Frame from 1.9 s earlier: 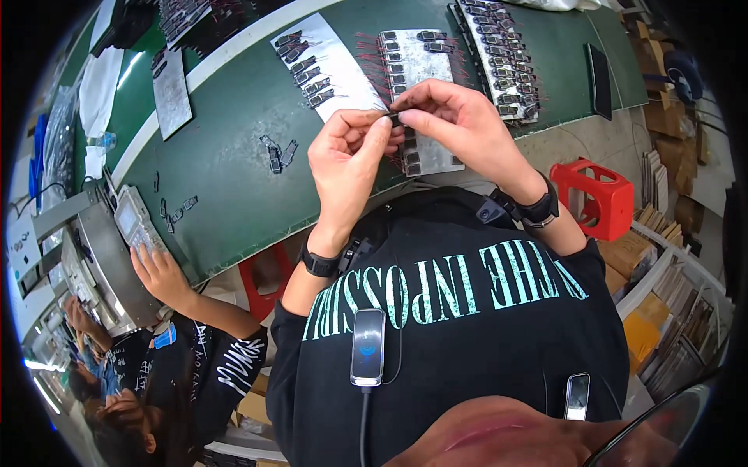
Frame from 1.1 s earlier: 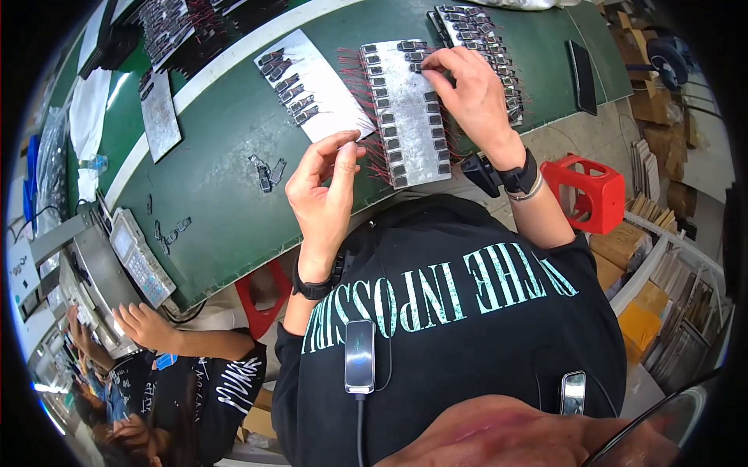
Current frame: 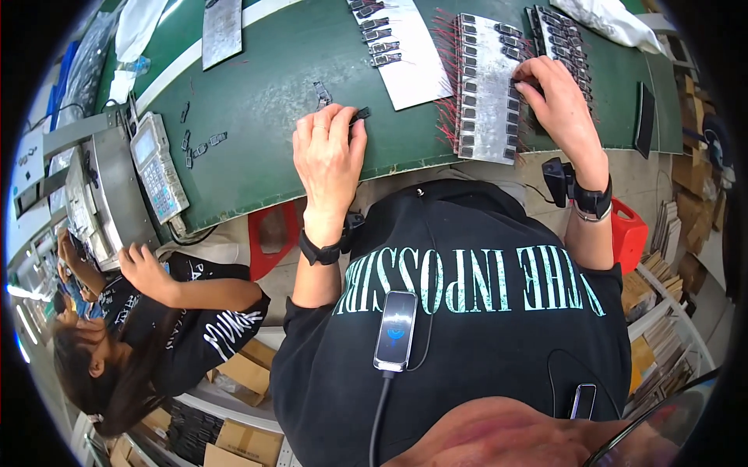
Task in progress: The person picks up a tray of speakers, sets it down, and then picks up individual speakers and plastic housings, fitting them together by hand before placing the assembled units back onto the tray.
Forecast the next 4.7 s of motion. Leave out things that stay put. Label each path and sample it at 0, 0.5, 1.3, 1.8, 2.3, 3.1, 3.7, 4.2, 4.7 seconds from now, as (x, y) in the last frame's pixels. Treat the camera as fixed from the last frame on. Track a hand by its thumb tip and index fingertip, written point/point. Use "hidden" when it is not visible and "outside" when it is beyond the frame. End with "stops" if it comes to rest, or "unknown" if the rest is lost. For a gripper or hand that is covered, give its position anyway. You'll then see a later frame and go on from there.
black plastic housing: (359, 114) (352, 115) (436, 86) (442, 89) (451, 97) (494, 113) (535, 66) (540, 75) (540, 75)
small wired speaker: (515, 82) (521, 83) (494, 79) (441, 89) (450, 96) (493, 113) (532, 66) (536, 74) (536, 74)
black plastic housing: (331, 106) (331, 106) (331, 106) (331, 106) (331, 106) (331, 106) (331, 106) (343, 113) (461, 103)
small wired speaker: hidden hidden hidden hidden hidden hidden hidden (535, 104) (492, 111)
left hand: (355, 122)/(350, 110) (353, 125)/(343, 110) (425, 98)/(417, 72) (433, 103)/(427, 78) (439, 108)/(434, 87) (467, 121)/(467, 104) (415, 117)/(411, 100) (337, 122)/(327, 112) (435, 107)/(440, 89)
right hand: (523, 84)/(524, 75) (524, 88)/(527, 77) (504, 87)/(498, 70) (455, 92)/(445, 81) (455, 97)/(450, 87) (493, 119)/(494, 102) (541, 80)/(540, 70) (542, 105)/(546, 97) (497, 115)/(489, 99)

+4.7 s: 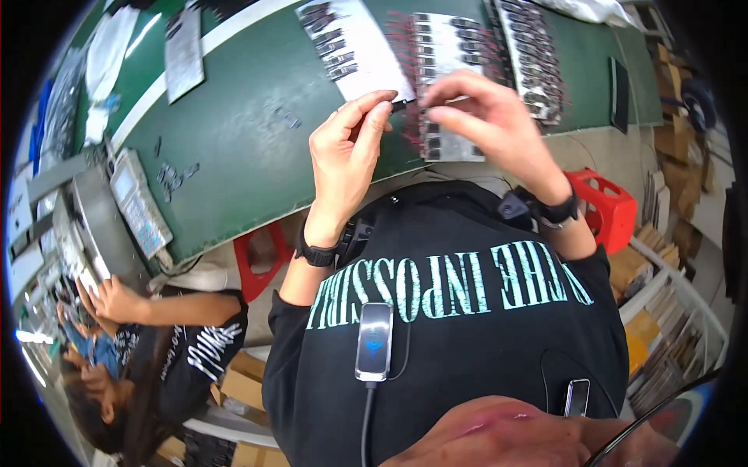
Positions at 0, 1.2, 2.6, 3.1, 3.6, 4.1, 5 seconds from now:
black plastic housing: (396, 106) (413, 120) (476, 71) (489, 75) stops
small wired speaker: (423, 109) (414, 120) (472, 71) (485, 74) stops
black plastic housing: (286, 118) (286, 118) (286, 118) (293, 120) (344, 111) (412, 113) (421, 127)
small wired speaker: hidden hidden hidden (496, 108) (433, 122) (410, 113) (420, 125)
left hand: (379, 115)/(382, 96) (410, 134)/(412, 98) (376, 134)/(376, 106) (305, 123)/(290, 121) (349, 125)/(339, 114) (405, 126)/(403, 101) (419, 138)/(415, 114)
right hand: (440, 111)/(430, 97) (425, 120)/(421, 115) (485, 79)/(485, 69) (504, 108)/(504, 99) (452, 130)/(442, 110) (426, 113)/(417, 99) (427, 131)/(426, 118)

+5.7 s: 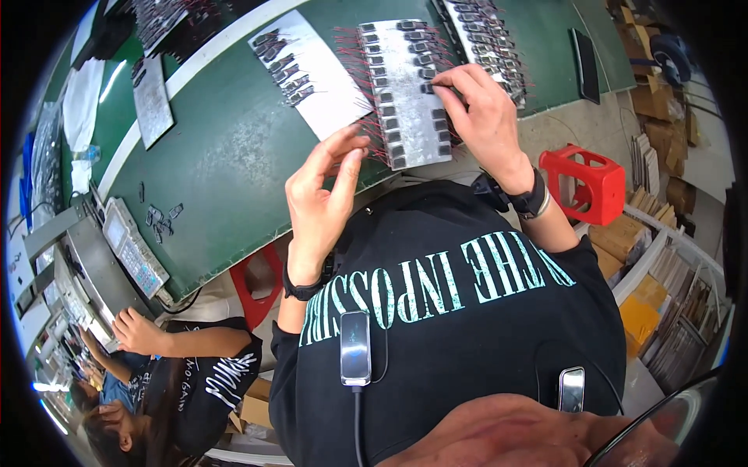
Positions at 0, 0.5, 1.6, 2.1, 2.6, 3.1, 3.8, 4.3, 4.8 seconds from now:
black plastic housing: hidden hidden hidden hidden hidden (216, 139) (324, 101) (351, 112) (354, 112)
small wired speaker: (367, 28) (371, 27) (396, 93) (422, 109) (410, 105) (419, 102) (362, 121) (352, 113) (354, 114)
left hand: (358, 156)/(353, 129) (268, 174)/(265, 160) (259, 162)/(226, 150) (231, 138)/(224, 146) (217, 145)/(213, 144) (204, 147)/(201, 148) (308, 108)/(305, 86) (339, 121)/(348, 100) (342, 122)/(349, 101)
right hand: (446, 90)/(443, 80) (385, 25)/(378, 16) (423, 79)/(399, 84) (439, 97)/(418, 96) (421, 107)/(407, 93) (425, 104)/(409, 95) (379, 120)/(365, 108) (368, 115)/(360, 102) (371, 114)/(363, 102)

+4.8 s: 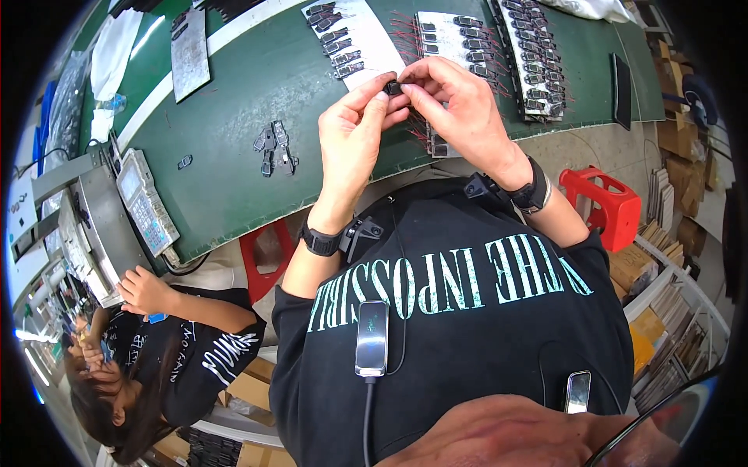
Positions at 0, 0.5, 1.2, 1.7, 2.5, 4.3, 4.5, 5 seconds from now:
black plastic housing: (393, 88) (399, 93) (402, 96) (406, 89) (474, 73) (474, 73) (474, 73) hidden
small wired speaker: (394, 88) (400, 93) (403, 96) (407, 89) (470, 73) (470, 73) (470, 73) hidden
black plastic housing: hidden hidden hidden hidden hidden (325, 116) (330, 117) (354, 99)
small wired speaker: (429, 37) (429, 37) (429, 37) (429, 37) (429, 37) (429, 37) (408, 24) (360, 96)
right hand: (412, 89)/(406, 76) (418, 91)/(413, 81) (418, 95)/(414, 86) (421, 95)/(421, 80) (440, 14)/(438, 8) (417, 24)/(405, 2) (419, 33)/(407, 26) (378, 99)/(363, 90)

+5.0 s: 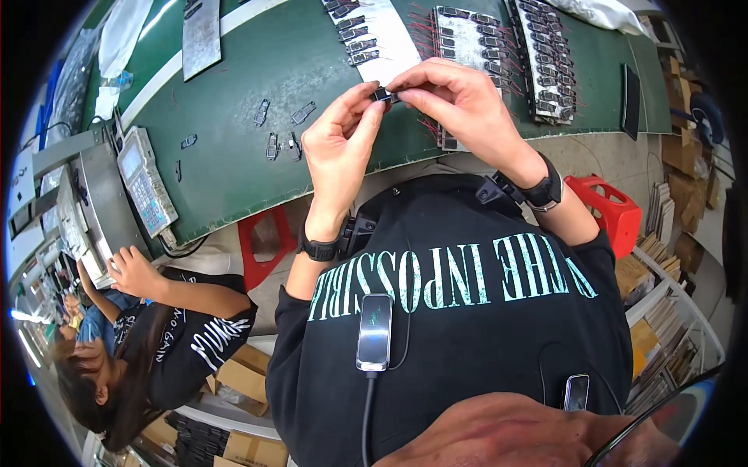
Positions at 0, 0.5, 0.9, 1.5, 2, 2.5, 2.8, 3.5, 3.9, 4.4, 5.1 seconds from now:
black plastic housing: (383, 95) (393, 99) (397, 98) (400, 147) (411, 150) (405, 106) (405, 112) (404, 113) (407, 116) (407, 119) (459, 29)
small wired speaker: (390, 92) (393, 97) (399, 96) (401, 134) (412, 136) (433, 95) (406, 114) (404, 111) (407, 115) (407, 119) (455, 29)
left hand: (380, 107)/(372, 86) (389, 111)/(383, 91) (390, 110)/(384, 90) (395, 148)/(394, 128) unknown
right hand: (408, 98)/(394, 87) (408, 98)/(399, 91) (416, 96)/(404, 83) (421, 149)/(413, 140) (425, 148)/(421, 135) (449, 105)/(442, 84) (433, 122)/(422, 111) (420, 113)/(417, 104) (420, 116)/(418, 109) (417, 123)/(411, 103) (468, 30)/(467, 20)

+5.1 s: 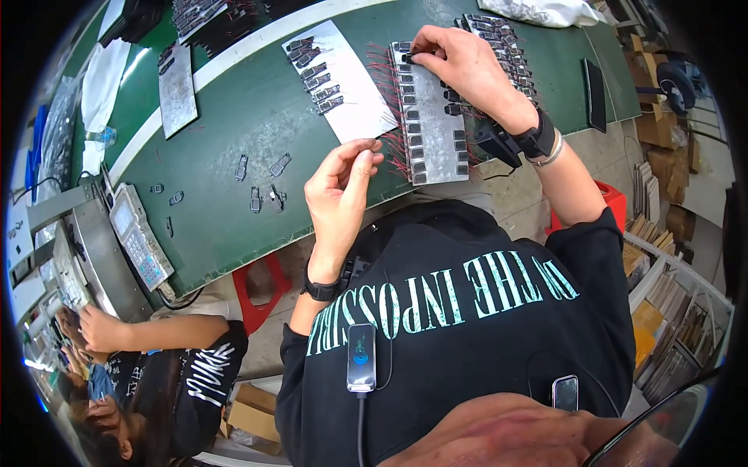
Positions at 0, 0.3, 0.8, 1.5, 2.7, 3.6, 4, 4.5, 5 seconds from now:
black plastic housing: (408, 57) (409, 59) (407, 55) (429, 58) stops
small wired speaker: (406, 57) (405, 60) (403, 55) (424, 58) stops
black plastic housing: (279, 165) (279, 165) (279, 165) hidden (296, 147) (388, 118) (390, 127) (393, 136) (393, 138)
small wired speaker: hidden hidden hidden (418, 77) (424, 91) (408, 126) (405, 136) (404, 148) (405, 147)
left hand: (367, 154)/(371, 141) (365, 155)/(369, 144) (360, 153)/(365, 142) (381, 64)/(383, 56) (290, 168)/(280, 161) (386, 136)/(380, 113) (402, 149)/(394, 125) (398, 159)/(393, 139) (392, 151)/(390, 140)
right hand: (418, 56)/(416, 46) (424, 58)/(419, 50) (424, 68)/(417, 61) (431, 85)/(428, 77) (432, 93)/(406, 94) (428, 122)/(409, 111) (423, 138)/(412, 127) (417, 146)/(413, 134) (419, 150)/(408, 132)

